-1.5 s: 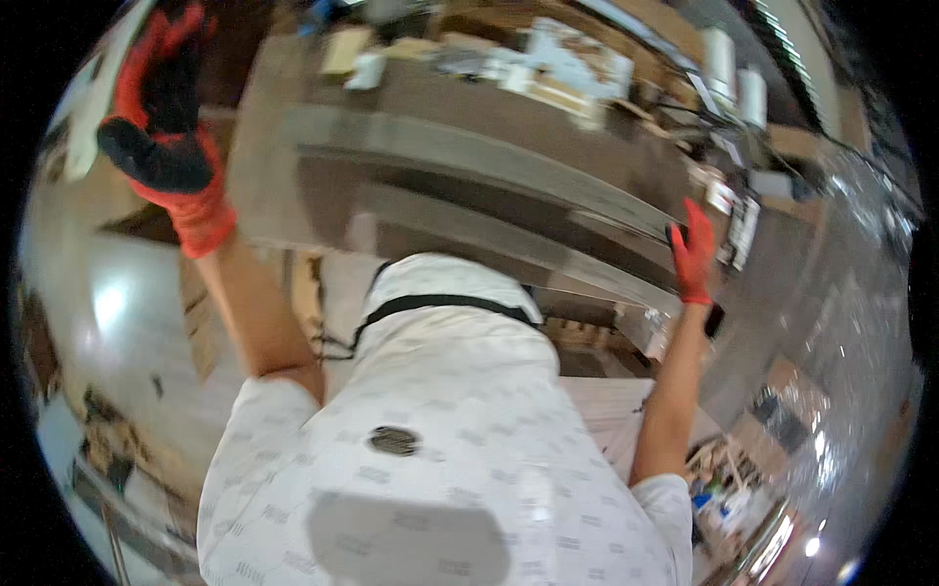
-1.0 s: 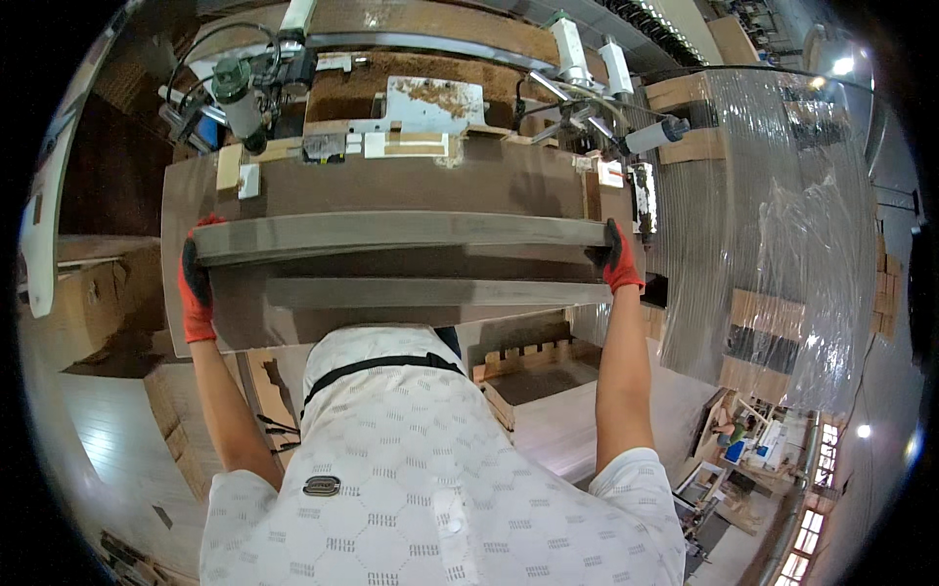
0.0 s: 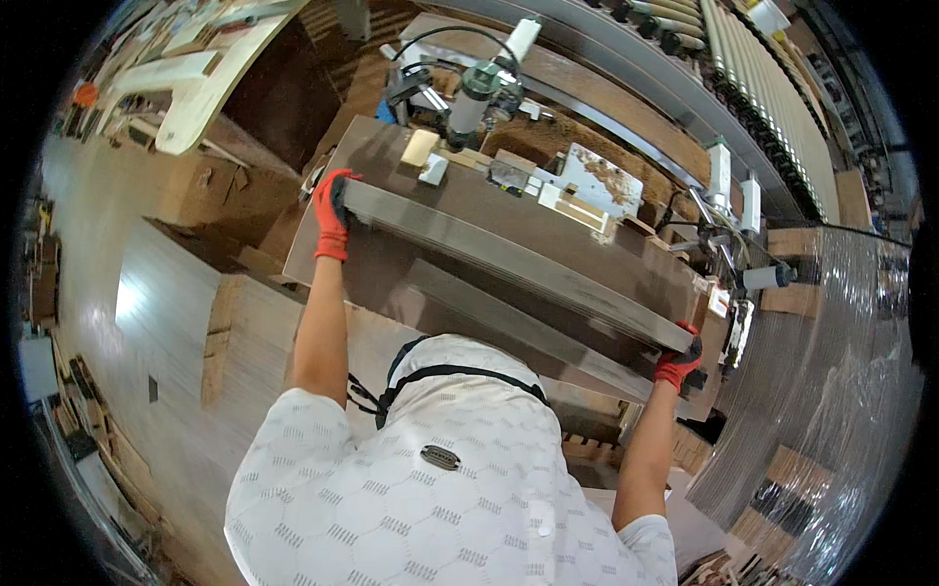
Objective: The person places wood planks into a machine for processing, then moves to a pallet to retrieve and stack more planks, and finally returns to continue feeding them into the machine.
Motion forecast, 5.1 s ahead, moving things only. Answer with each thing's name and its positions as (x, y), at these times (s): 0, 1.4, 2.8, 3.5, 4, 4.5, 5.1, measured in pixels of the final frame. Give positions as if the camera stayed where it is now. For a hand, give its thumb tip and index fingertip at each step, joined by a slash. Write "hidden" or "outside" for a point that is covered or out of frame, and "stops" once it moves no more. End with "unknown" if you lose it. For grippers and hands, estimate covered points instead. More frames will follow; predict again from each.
stack of grey wood planks: (514, 264) (533, 280) (535, 268) (549, 283) stops
grey wood plank: (528, 330) (528, 330) (528, 330) (559, 339) (606, 293) (555, 195) (576, 206)
left hand: (330, 178)/(346, 171) (312, 175)/(325, 170) (317, 175)/(329, 162) (577, 348)/(600, 323) (601, 317)/(616, 281) (535, 191)/(551, 180) (577, 208)/(584, 185)
right hand: (697, 337)/(689, 324) (694, 342)/(677, 329) (696, 335)/(683, 329) (589, 377)/(609, 354) (668, 386)/(693, 389) (599, 345)/(621, 340) (590, 351)/(602, 344)

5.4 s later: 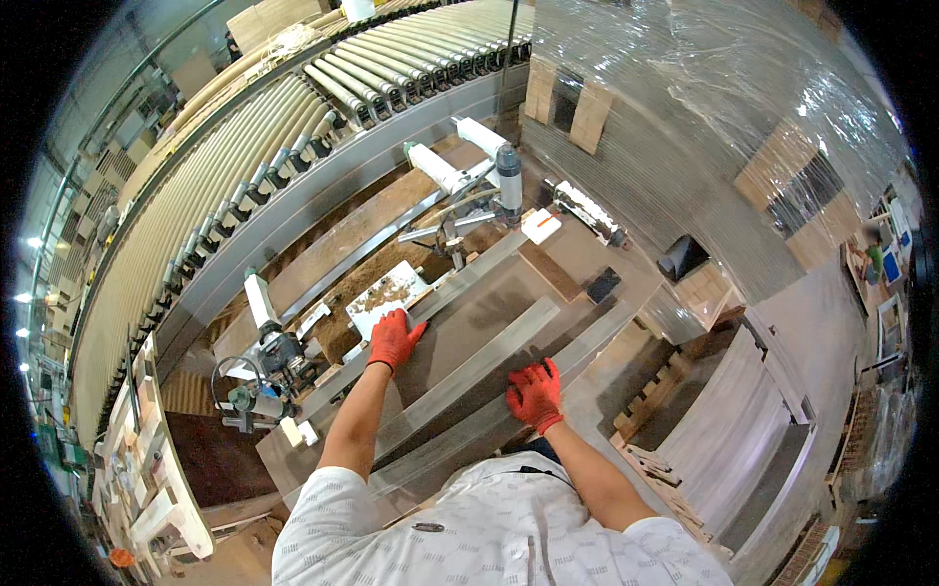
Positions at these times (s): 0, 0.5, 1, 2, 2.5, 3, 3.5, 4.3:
left hand: (419, 327)/(397, 319) (404, 297)/(395, 298) (428, 327)/(433, 333) (432, 319)/(408, 318) (436, 320)/(411, 321) (439, 317)/(414, 317) (436, 321)/(413, 315) (434, 324)/(415, 317)

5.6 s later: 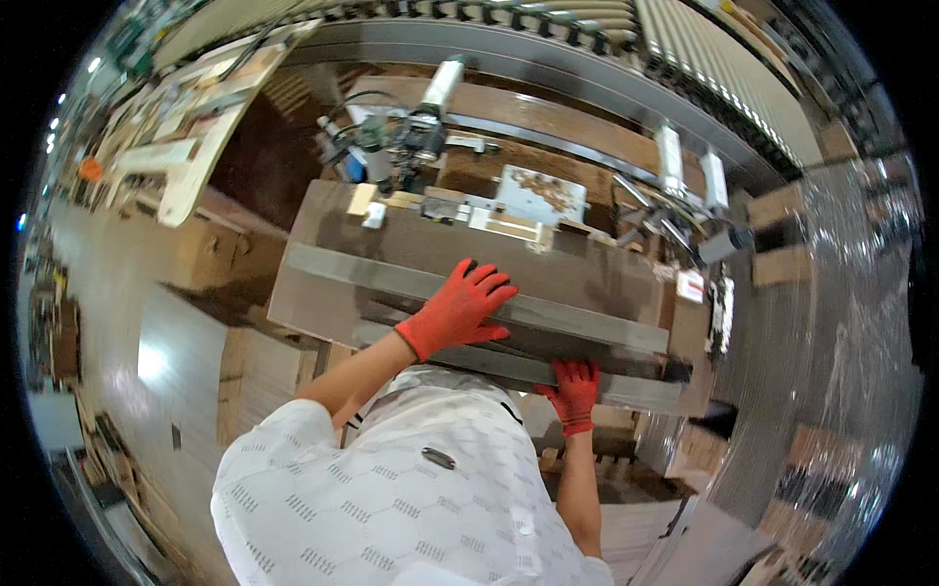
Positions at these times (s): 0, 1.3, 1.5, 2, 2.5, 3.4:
grey wood plank: (477, 299) (532, 305) stops
grey wood plank: (516, 366) (527, 225) stops
left hand: (507, 332)/(517, 287) (513, 236)/(510, 212) (521, 236)/(518, 214) (532, 239)/(517, 216) (528, 236)/(513, 207) (537, 243)/(521, 214)
right hand: (538, 385)/(556, 362) (566, 356)/(579, 350) (564, 356)/(576, 350) stops

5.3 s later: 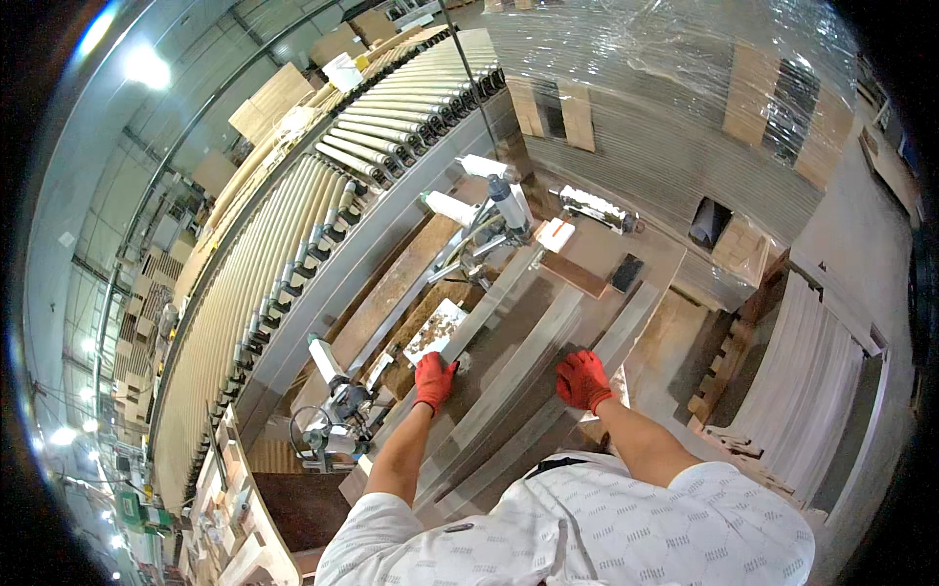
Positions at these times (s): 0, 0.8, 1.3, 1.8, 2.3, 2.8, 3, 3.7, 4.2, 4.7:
grey wood plank: (452, 352) (489, 407) stops
grey wood plank: (550, 410) (550, 410) (550, 410) (509, 419) (456, 361) (455, 359) (456, 358) (455, 367) (461, 348) (458, 358)
left hand: (456, 364)/(439, 356) (475, 445)/(453, 427) (508, 436)/(479, 414) (520, 430)/(493, 408) (451, 382)/(436, 369) (448, 383)/(437, 370) (451, 382)/(440, 370) (463, 368)/(447, 359) (463, 363)/(442, 362) (467, 361)/(443, 361)
right hand: (561, 381)/(564, 376) (561, 386)/(564, 375) (577, 425)/(566, 396) (548, 401)/(550, 370) (564, 364)/(569, 349) (565, 371)/(570, 355) (567, 369)/(571, 354) (574, 360)/(578, 348) (563, 373)/(567, 357) (568, 375)/(570, 352)

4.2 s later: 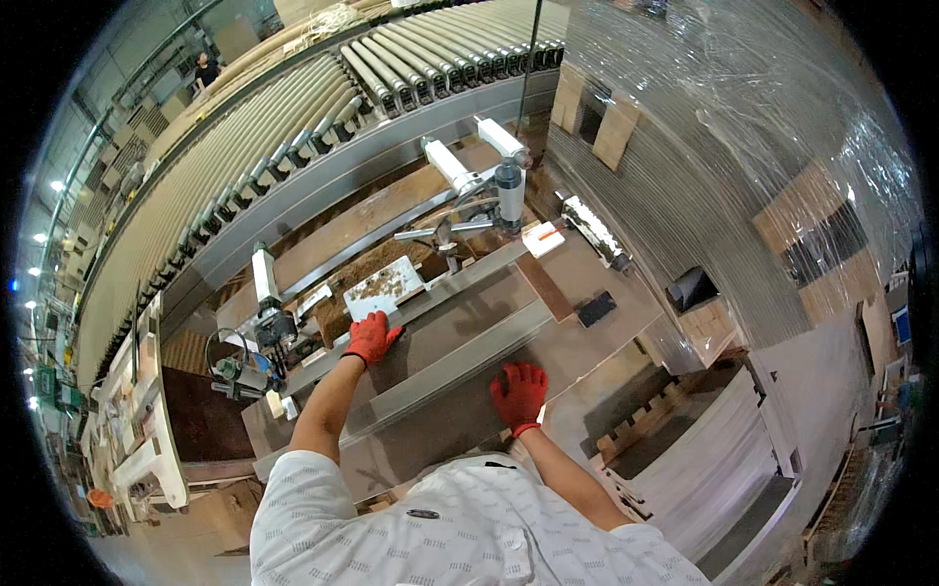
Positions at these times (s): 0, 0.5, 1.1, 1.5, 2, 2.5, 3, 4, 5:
stack of grey wood planks: (425, 384) (425, 384) (425, 384) (425, 384) (425, 384) (425, 384) (425, 384) (425, 384) (386, 394)
grey wood plank: (403, 311) (398, 318) (407, 308) (403, 310) (407, 311) (407, 314) (397, 314) (426, 345) hidden
left hand: (400, 329)/(380, 319) (405, 329)/(381, 317) (411, 322)/(389, 309) (421, 320)/(398, 305) (421, 318)/(400, 302) (416, 325)/(396, 308) (396, 330)/(381, 315) (399, 382)/(388, 353) (241, 448)/(237, 445)
right hand: (495, 381)/(505, 368) (499, 383)/(510, 361) (512, 377)/(520, 356) (502, 376)/(512, 369) (512, 373)/(518, 362) (506, 377)/(514, 368) (495, 380)/(500, 371) (593, 317)/(588, 304) (556, 268)/(532, 272)

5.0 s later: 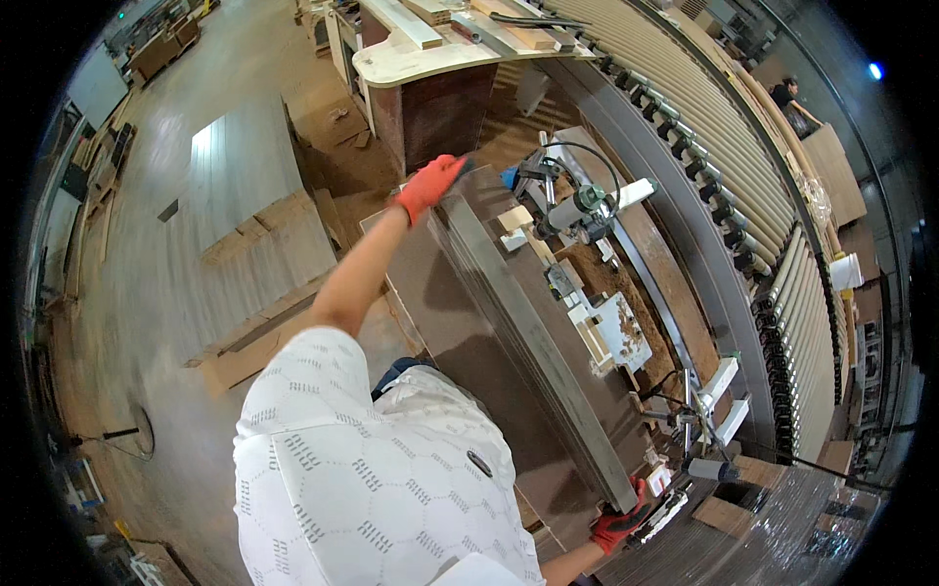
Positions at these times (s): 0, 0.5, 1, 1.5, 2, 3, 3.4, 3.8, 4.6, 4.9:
stack of grey wood planks: (528, 344) (526, 341) (496, 349) (475, 350) (472, 349) (469, 326) (482, 323) (482, 299) (269, 339) (212, 401)
left hand: (464, 176)/(462, 165) (438, 210)/(455, 180) (440, 174)/(439, 189) (423, 158)/(434, 164) (423, 158)/(436, 178) (427, 144)/(437, 153) (465, 280)/(433, 272) (460, 267)/(445, 262) (190, 369)/(195, 348) (156, 427)/(159, 417)
right hand: (646, 503)/(641, 481) (630, 500)/(619, 481) (593, 511)/(583, 491) (557, 527)/(555, 512) (567, 531)/(556, 510) (539, 518)/(526, 500) (573, 458)/(555, 443) (584, 430)/(565, 415) (452, 425)/(445, 407) (314, 432)/(324, 411)

